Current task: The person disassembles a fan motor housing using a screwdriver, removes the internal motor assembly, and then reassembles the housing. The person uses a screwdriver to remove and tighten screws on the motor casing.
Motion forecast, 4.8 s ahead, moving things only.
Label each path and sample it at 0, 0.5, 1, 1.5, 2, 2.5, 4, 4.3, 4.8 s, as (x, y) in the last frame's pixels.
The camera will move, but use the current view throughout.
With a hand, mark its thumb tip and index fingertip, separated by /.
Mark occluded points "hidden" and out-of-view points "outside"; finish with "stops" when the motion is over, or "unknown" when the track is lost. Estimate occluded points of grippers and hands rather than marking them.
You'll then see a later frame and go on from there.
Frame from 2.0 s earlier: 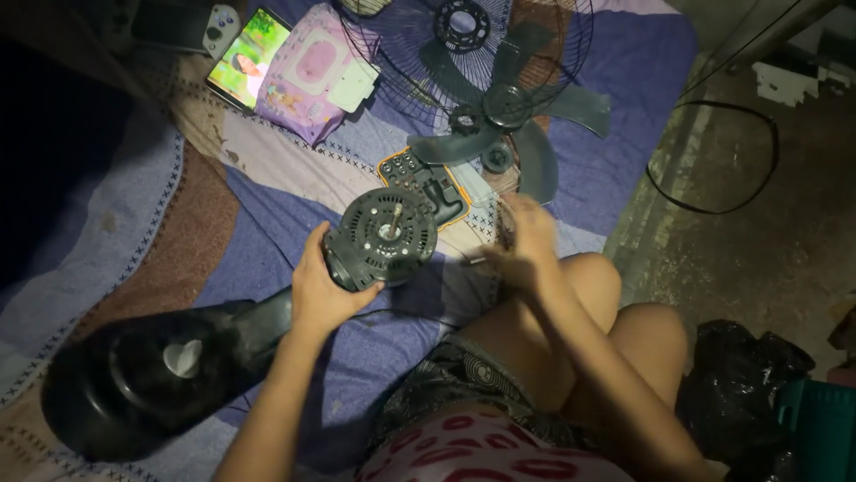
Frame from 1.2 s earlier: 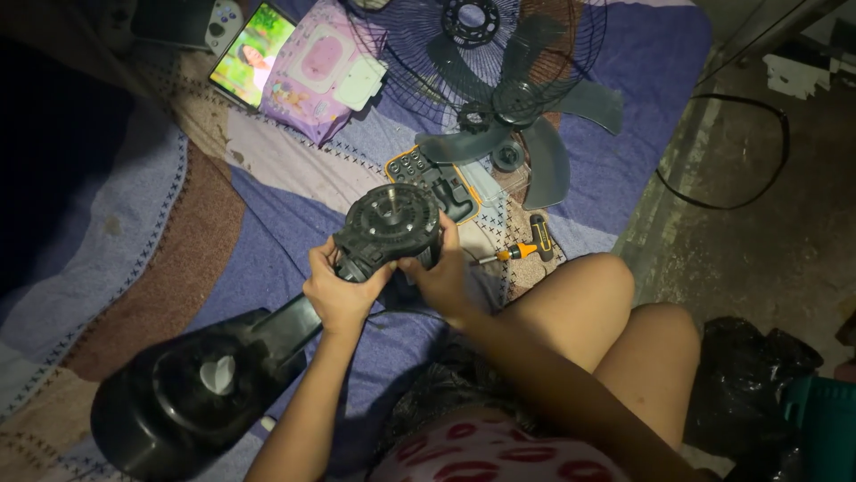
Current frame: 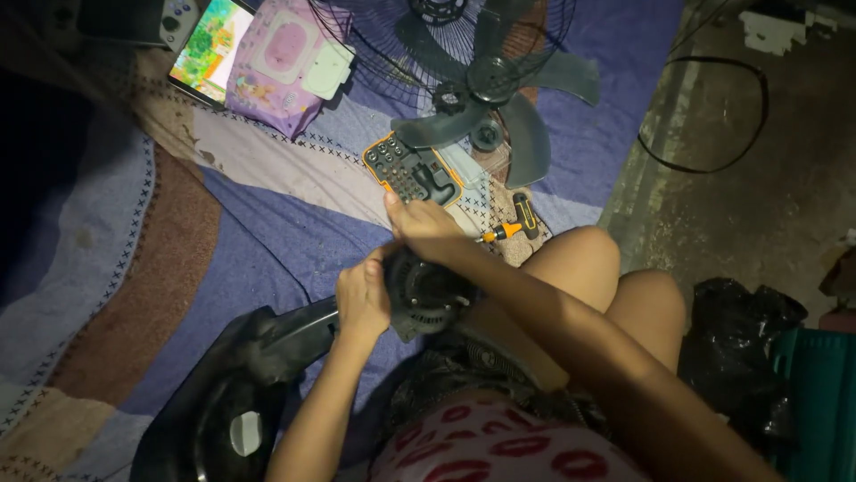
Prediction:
black fan motor housing with stand: (417, 292) (423, 293) (424, 303) (427, 313) (424, 311) (419, 299) (377, 236) (381, 241) (392, 257)
left hand: (371, 259)/(397, 243) (399, 262)/(394, 248) (423, 277)/(396, 261) (428, 283)/(402, 267) (423, 295)/(400, 260) (415, 277)/(392, 248) (385, 211)/(381, 178) (390, 217)/(406, 182) (405, 217)/(415, 195)
right hand: (391, 191)/(404, 237) (419, 248)/(407, 244) (418, 260)/(418, 249) (423, 266)/(423, 255) (440, 285)/(439, 257) (439, 282)/(445, 248) (405, 222)/(433, 206) (428, 217)/(428, 208) (433, 218)/(434, 213)

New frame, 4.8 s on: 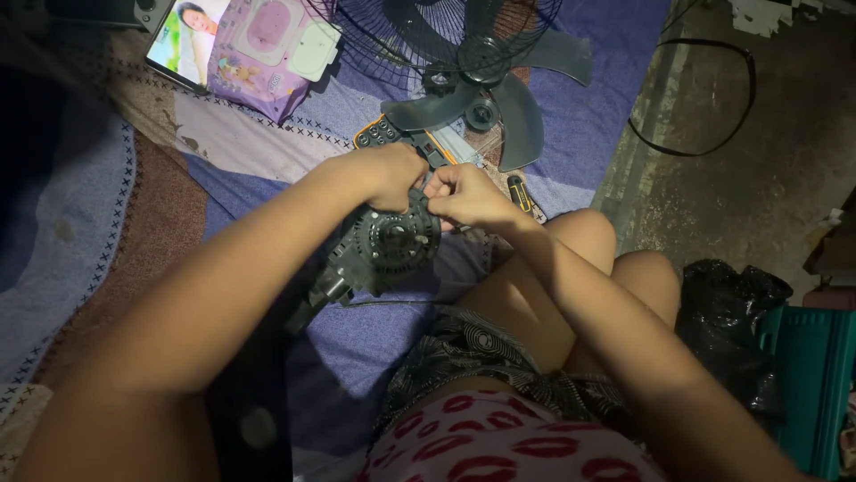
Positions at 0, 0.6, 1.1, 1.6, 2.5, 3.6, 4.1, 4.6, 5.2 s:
black fan motor housing with stand: (388, 248) (385, 266) (378, 281) (361, 242) (305, 265) (247, 265) (327, 242) (370, 220) (354, 245)
orange and black T-handle screwdriver: (519, 201) (519, 201) (519, 201) (519, 201) (519, 201) (491, 206) (485, 217) (561, 209) (472, 164)
left hand: (400, 207)/(410, 184) (405, 230)/(412, 193) (404, 260)/(399, 213) (342, 178)/(326, 187) (244, 215)/(223, 196) (350, 322)/(136, 270) (410, 312)/(315, 240) (456, 277)/(392, 218) (443, 291)/(362, 242)
right hand: (429, 206)/(429, 202) (426, 244)/(433, 221) (407, 260)/(410, 222) (407, 239)/(387, 234) (393, 302)/(376, 305) (511, 192)/(524, 180) (506, 223)/(496, 203) (579, 266)/(618, 244) (483, 182)/(483, 153)

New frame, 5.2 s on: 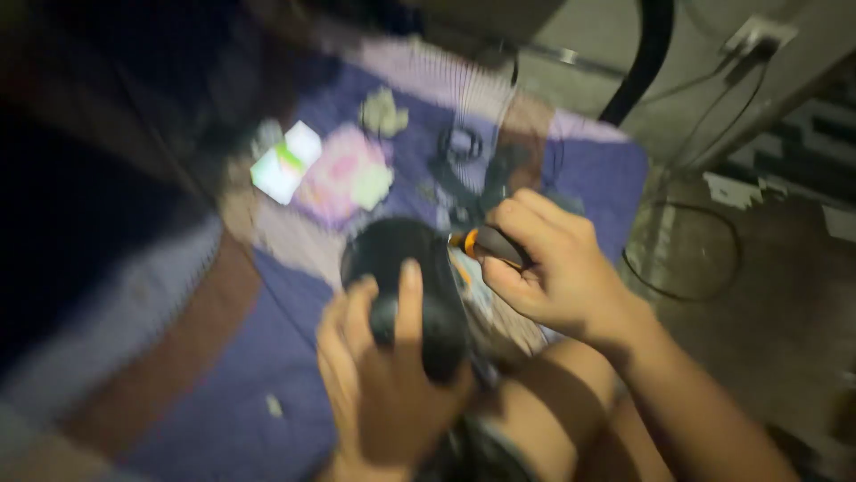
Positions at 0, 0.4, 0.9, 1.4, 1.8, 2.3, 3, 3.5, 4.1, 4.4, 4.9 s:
black fan motor housing with stand: (401, 288) (410, 293) (405, 287) (405, 302) (414, 290) (421, 303) (413, 295) (398, 303) (439, 297) (449, 302) (458, 313)
orange and black T-handle screwdriver: (481, 244) (440, 247) (586, 237) (540, 212) (510, 195) (479, 178) (456, 225) (516, 202) (452, 195) (403, 185) hidden
left hand: (456, 340)/(412, 277) (476, 352)/(430, 299) (448, 339)/(406, 288) (453, 348)/(420, 281) (454, 339)/(423, 273) (453, 355)/(424, 293) (457, 335)/(421, 288) (439, 368)/(385, 308) (504, 380)/(515, 317) (512, 368)/(512, 308) (505, 366)/(505, 304)
right hand: (488, 257)/(489, 238) (455, 295)/(443, 260) (582, 242)/(602, 202) (417, 212)/(422, 201) (417, 219)/(432, 193) (474, 163)/(490, 159) (460, 212)/(480, 207) (554, 168)/(558, 175) (456, 238)/(486, 210) (408, 232)/(422, 195) (399, 256)/(398, 235)

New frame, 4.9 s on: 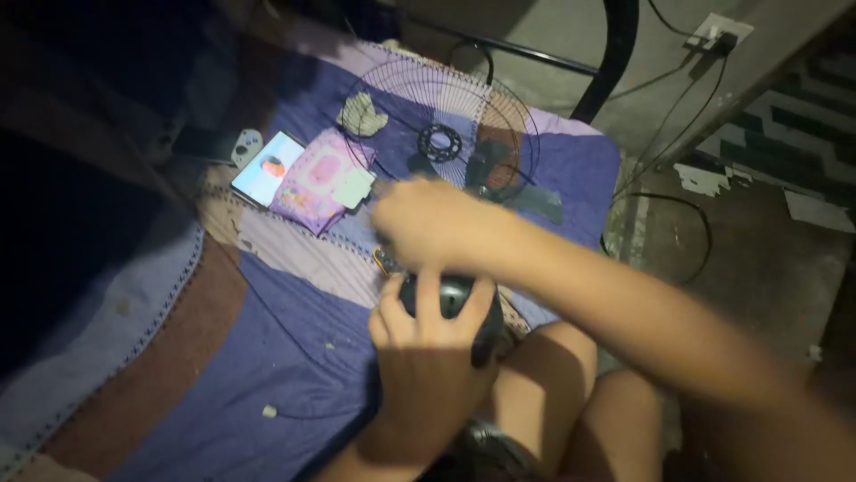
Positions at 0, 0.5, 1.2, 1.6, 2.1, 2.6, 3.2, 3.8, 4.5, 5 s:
black fan motor housing with stand: (448, 297) (449, 300) (396, 292) (319, 338) (265, 348) (249, 365) (248, 366) stops
orange and black T-handle screwdriver: hidden hidden (523, 146) (502, 337) (465, 336) (410, 336) (382, 364) (382, 370) (398, 364) (387, 365)
left hand: (496, 343)/(489, 284) (485, 346)/(473, 277) (420, 349)/(352, 282) (246, 377)/(236, 278) (187, 331)/(191, 311) (208, 319)/(207, 313) (208, 320)/(207, 317) (208, 321)/(207, 319) (204, 328)/(205, 323) (206, 329)/(207, 324)
right hand: (392, 250)/(390, 232) (369, 245)/(375, 224) (509, 159)/(507, 150) (494, 348)/(489, 339) (501, 331)/(495, 325) (441, 337)/(438, 336) (411, 365)/(407, 367) (407, 384)/(404, 380) (422, 387)/(419, 376) (408, 387)/(404, 376)

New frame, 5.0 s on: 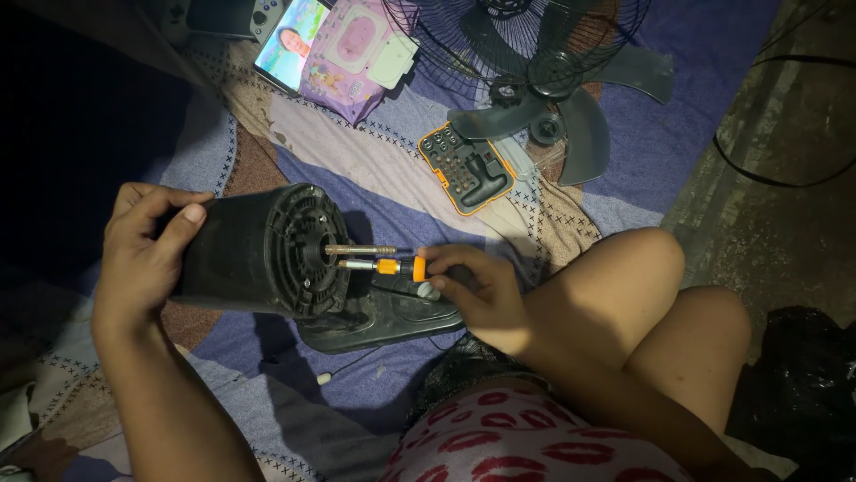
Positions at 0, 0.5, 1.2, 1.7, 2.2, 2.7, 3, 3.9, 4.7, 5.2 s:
black fan motor housing with stand: (263, 254) (270, 257) (314, 259) (360, 188) (384, 155) (386, 157) (382, 162) (376, 160) stops
orange and black T-handle screwdriver: (405, 268) (431, 268) (492, 259) stops
left hand: (202, 210)/(205, 202) (250, 234)/(216, 194) (337, 337)/(368, 210) (337, 270)/(304, 202) (392, 191)/(376, 152) (405, 207)/(367, 167) (398, 203)/(359, 166) (403, 212)/(376, 177) (403, 216)/(371, 185) (411, 224)/(384, 181)
right hand: (435, 283)/(432, 272) (453, 304)/(455, 304) (445, 254)/(433, 193) (404, 204)/(429, 162) (426, 168)/(459, 143) (423, 172)/(460, 153) (417, 173)/(455, 159) (425, 201)/(434, 184) (439, 191)/(452, 168) (423, 219)/(433, 169)

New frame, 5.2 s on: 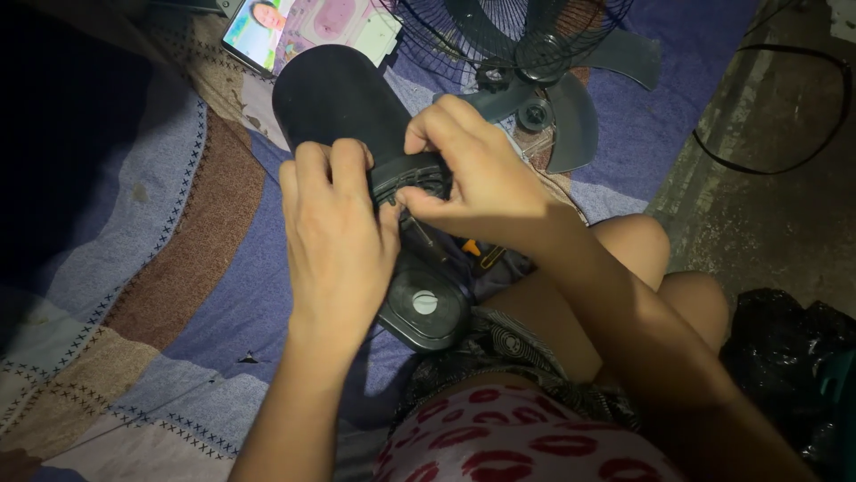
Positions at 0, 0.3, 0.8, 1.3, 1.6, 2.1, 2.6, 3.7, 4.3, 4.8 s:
black fan motor housing with stand: (356, 141) (359, 137) (360, 137) (363, 150) (362, 149) (383, 139) (395, 137) (414, 132) (405, 184) (408, 195)
left hand: (394, 205)/(367, 159) (384, 205)/(364, 166) (384, 208)/(348, 168) (357, 198)/(339, 67) (356, 182)/(346, 65) (382, 127)/(368, 48) (353, 170)/(338, 148) (365, 137)/(328, 107) (372, 222)/(358, 207) (373, 239)/(364, 220)
right hand: (408, 199)/(418, 148) (404, 206)/(419, 153) (407, 205)/(427, 148) (419, 167)/(397, 102) (416, 150)/(402, 106) (441, 112)/(430, 89) (452, 111)/(463, 133) (467, 142)/(496, 152) (452, 207)/(455, 196) (431, 251)/(427, 234)

